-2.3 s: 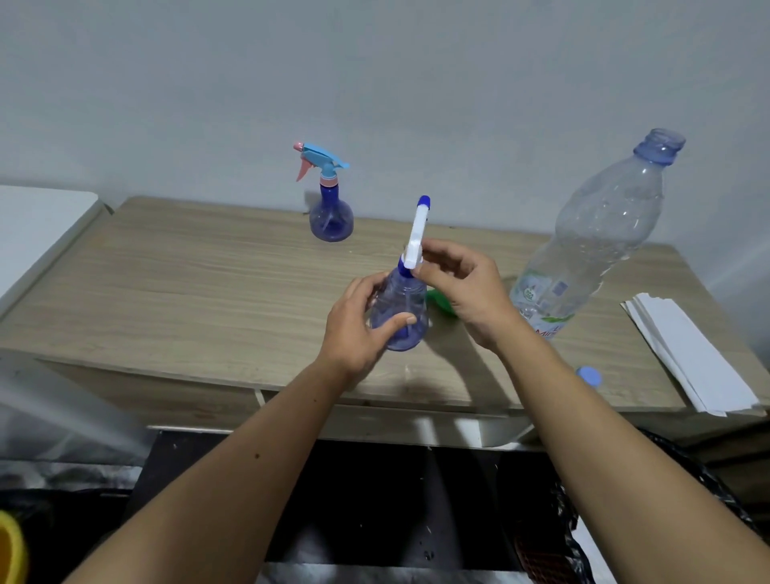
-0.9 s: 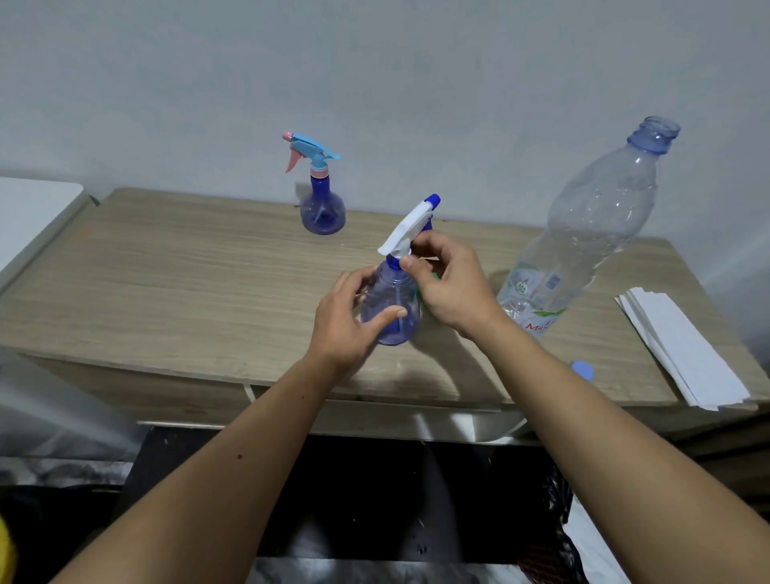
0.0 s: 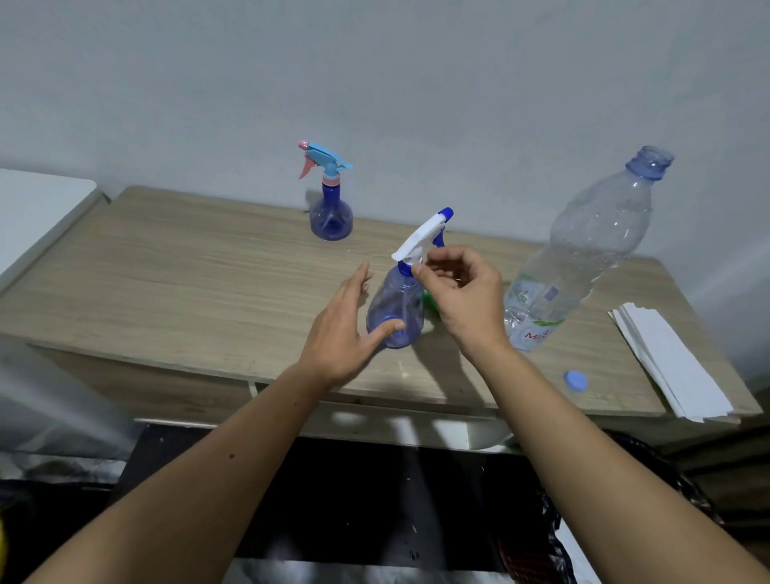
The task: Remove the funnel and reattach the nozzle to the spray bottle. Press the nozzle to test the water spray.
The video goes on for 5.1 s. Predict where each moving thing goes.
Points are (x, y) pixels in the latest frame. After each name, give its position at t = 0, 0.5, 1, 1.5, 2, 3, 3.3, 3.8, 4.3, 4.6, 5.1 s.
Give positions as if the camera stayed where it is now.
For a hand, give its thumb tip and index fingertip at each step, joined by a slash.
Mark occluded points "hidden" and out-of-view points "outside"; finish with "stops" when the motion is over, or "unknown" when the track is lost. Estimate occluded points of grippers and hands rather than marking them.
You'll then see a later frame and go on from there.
tall translucent blue spray bottle: (396, 308) (391, 309) (385, 342) (382, 380) (379, 393) (378, 361) (375, 325) (382, 297) (389, 247) (387, 227) (390, 212)
white and blue spray nozzle: (421, 238) (420, 238) (398, 238) (366, 276) (360, 287) (377, 257) (390, 237) (401, 218) (411, 165) (396, 149) (395, 147)
left hand: (401, 318)/(365, 263) (294, 331)/(268, 292) (294, 329)/(271, 287) (293, 330)/(271, 288) (293, 329)/(270, 287) (293, 330)/(271, 289) (293, 330)/(270, 289) (368, 340)/(344, 281) (399, 277)/(375, 237) (402, 254)/(379, 216) (403, 239)/(375, 205)
right hand: (415, 269)/(429, 258) (390, 267)/(435, 237) (385, 253)/(386, 266) (355, 282)/(365, 300) (350, 295)/(361, 324) (365, 269)/(370, 284) (370, 258)/(394, 241) (376, 244)/(413, 214) (396, 202)/(415, 182) (401, 179)/(405, 176) (400, 171)/(404, 167)

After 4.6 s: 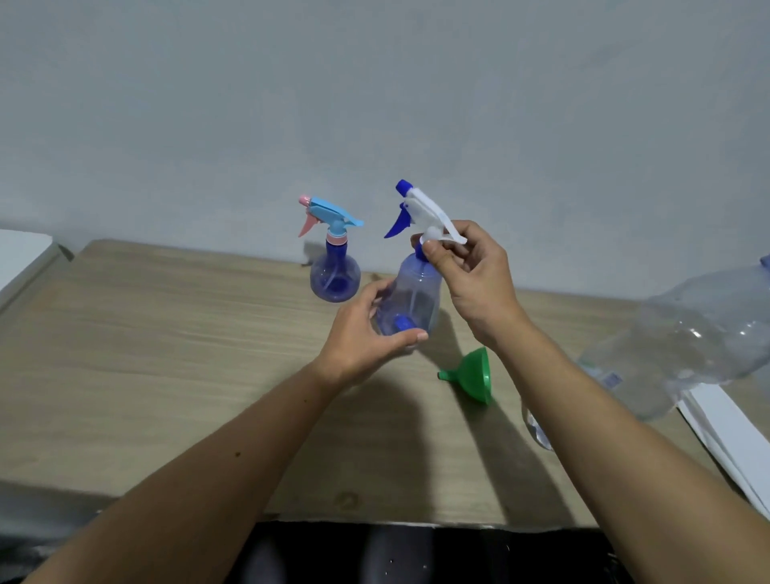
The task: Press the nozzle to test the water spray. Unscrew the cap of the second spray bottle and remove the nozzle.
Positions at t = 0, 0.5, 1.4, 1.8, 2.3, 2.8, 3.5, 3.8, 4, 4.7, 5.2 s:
tall translucent blue spray bottle: (409, 299) (407, 271) stops
short round purple spray bottle: (336, 276) (336, 276) (336, 276) (336, 276) (329, 273) (323, 278) (405, 403) (433, 450) (435, 452) (433, 446) (434, 444)
light blue and pink spray nozzle: (330, 216) (330, 216) (330, 216) (330, 216) (329, 215) (324, 218) (420, 336) (462, 399) (468, 410) (473, 422) (484, 422)
left hand: (428, 334)/(396, 281) (422, 303)/(387, 260) (420, 318)/(383, 266) (390, 332)/(351, 283) (350, 292)/(311, 251) (345, 298)/(314, 256) (437, 440)/(404, 380) (471, 498)/(423, 434) (467, 490)/(417, 440) (463, 487)/(418, 439) (468, 494)/(420, 436)
right hand: (429, 248)/(433, 241) (421, 228)/(424, 222) (428, 261)/(444, 235) (404, 289)/(428, 268) (328, 254)/(349, 228) (322, 242)/(338, 230) (412, 372)/(429, 354) (448, 430)/(463, 411) (444, 441)/(471, 411) (457, 433)/(481, 415) (472, 432)/(477, 416)

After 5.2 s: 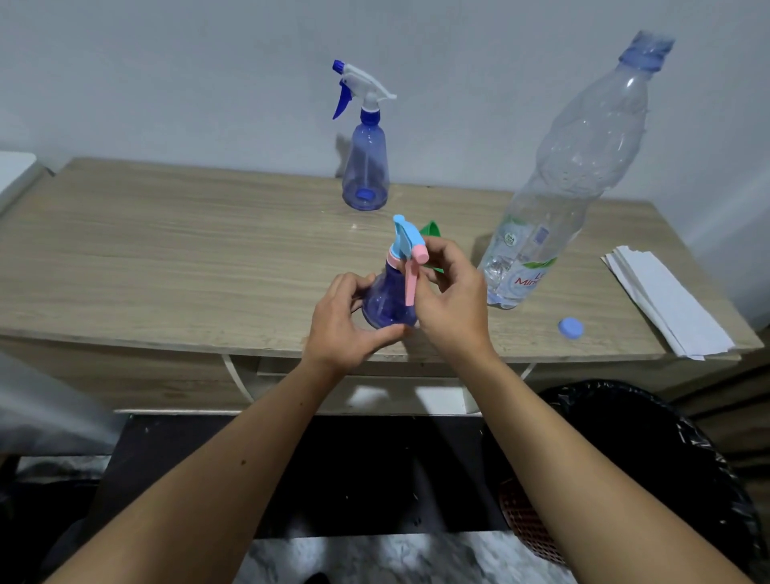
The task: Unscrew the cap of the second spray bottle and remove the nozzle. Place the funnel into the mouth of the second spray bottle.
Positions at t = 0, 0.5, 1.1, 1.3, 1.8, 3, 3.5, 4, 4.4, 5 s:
light blue and pink spray nozzle: (408, 242) (407, 241) (416, 233) (424, 206) (502, 125) (444, 294) stops
green plastic funnel: (431, 231) (431, 231) (431, 231) (431, 231) (431, 231) (431, 231) (431, 231) (431, 231) (425, 243) (434, 194)
right hand: (405, 262)/(410, 250) (396, 263)/(413, 245) (393, 253)/(419, 234) (406, 226)/(432, 208) (478, 162)/(514, 142) (440, 306)/(460, 294) (437, 307)/(457, 298) (436, 271)/(451, 262) (431, 256)/(435, 248) (458, 218)/(457, 206)

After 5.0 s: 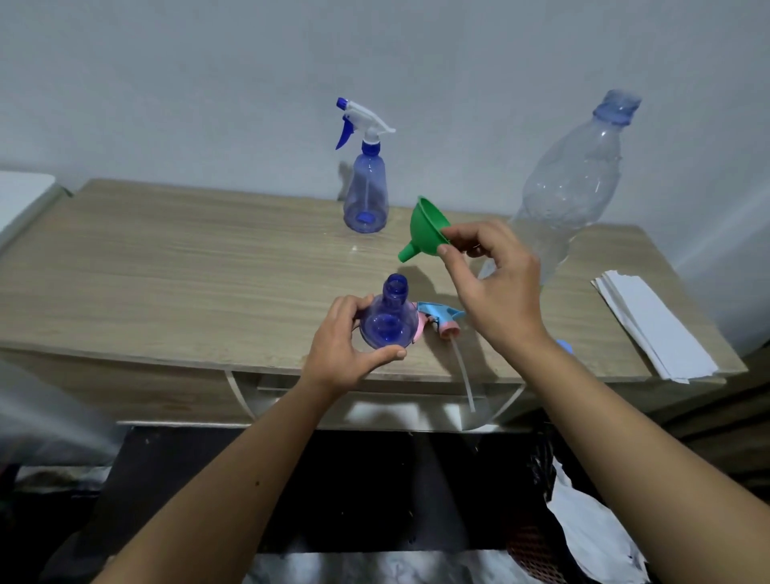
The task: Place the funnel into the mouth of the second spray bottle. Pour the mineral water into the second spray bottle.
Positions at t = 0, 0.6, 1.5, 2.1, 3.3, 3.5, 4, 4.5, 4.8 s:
green plastic funnel: (426, 230) (406, 256) stops
large clear mineral water bottle: (564, 199) (564, 199) (564, 199) (539, 214) (511, 235) (526, 238) (551, 247) (555, 239) (557, 238)
right hand: (449, 249)/(449, 238) (418, 276)/(415, 265) (483, 260)/(502, 249) (505, 235)/(558, 212) (502, 274)/(509, 193) (517, 274)/(519, 196) (550, 273)/(519, 208) (560, 271)/(519, 208) (560, 273)/(520, 206)

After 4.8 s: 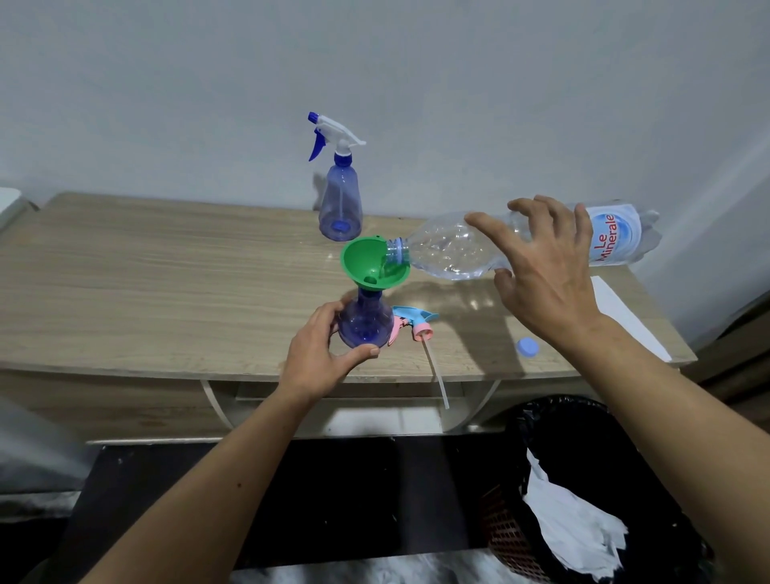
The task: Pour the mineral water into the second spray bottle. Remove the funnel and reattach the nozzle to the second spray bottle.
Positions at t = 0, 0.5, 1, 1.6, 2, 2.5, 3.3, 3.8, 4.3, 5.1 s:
green plastic funnel: (374, 264) (374, 264) (374, 264) (374, 264) (374, 264) (374, 264) (374, 264) (375, 255) (392, 244) (392, 270)
large clear mineral water bottle: (515, 241) (518, 240) (511, 248) (492, 230) (503, 215) (501, 214) (505, 206) stops
right hand: (521, 273)/(481, 212) (518, 275)/(483, 212) (502, 278)/(487, 212) (473, 255)/(520, 195) (475, 237)/(544, 193) (473, 248)/(546, 197) (408, 286)/(403, 276) (405, 263)/(405, 260) (416, 265)/(416, 260) (405, 291)/(407, 281)

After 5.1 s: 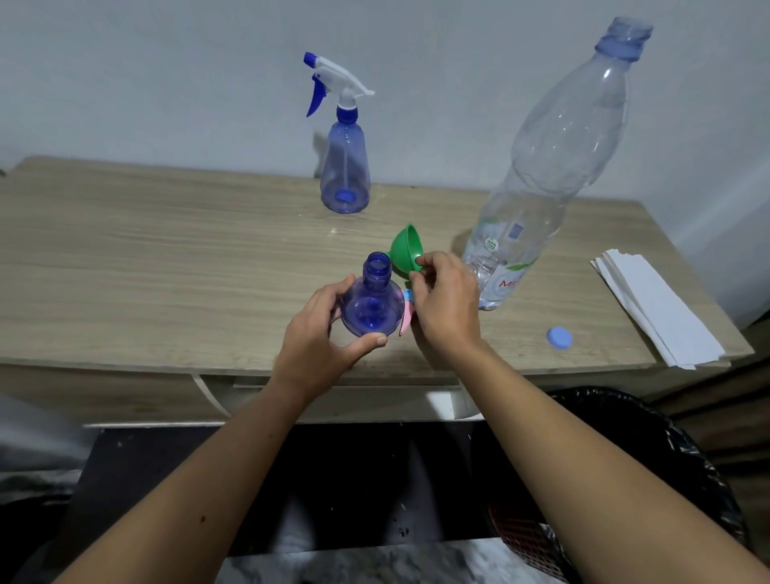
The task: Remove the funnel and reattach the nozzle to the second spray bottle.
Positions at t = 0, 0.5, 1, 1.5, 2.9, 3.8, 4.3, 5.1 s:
light blue and pink spray nozzle: (408, 301) (424, 303) (429, 303) (439, 201) (372, 244) (372, 232) (385, 233) (387, 238)
right hand: (420, 273)/(422, 261) (428, 312)/(444, 303) (429, 313)/(442, 313) (448, 233)/(450, 217) (382, 270)/(384, 255) (379, 267)/(381, 246) (377, 275)/(385, 252) (376, 281)/(388, 259)

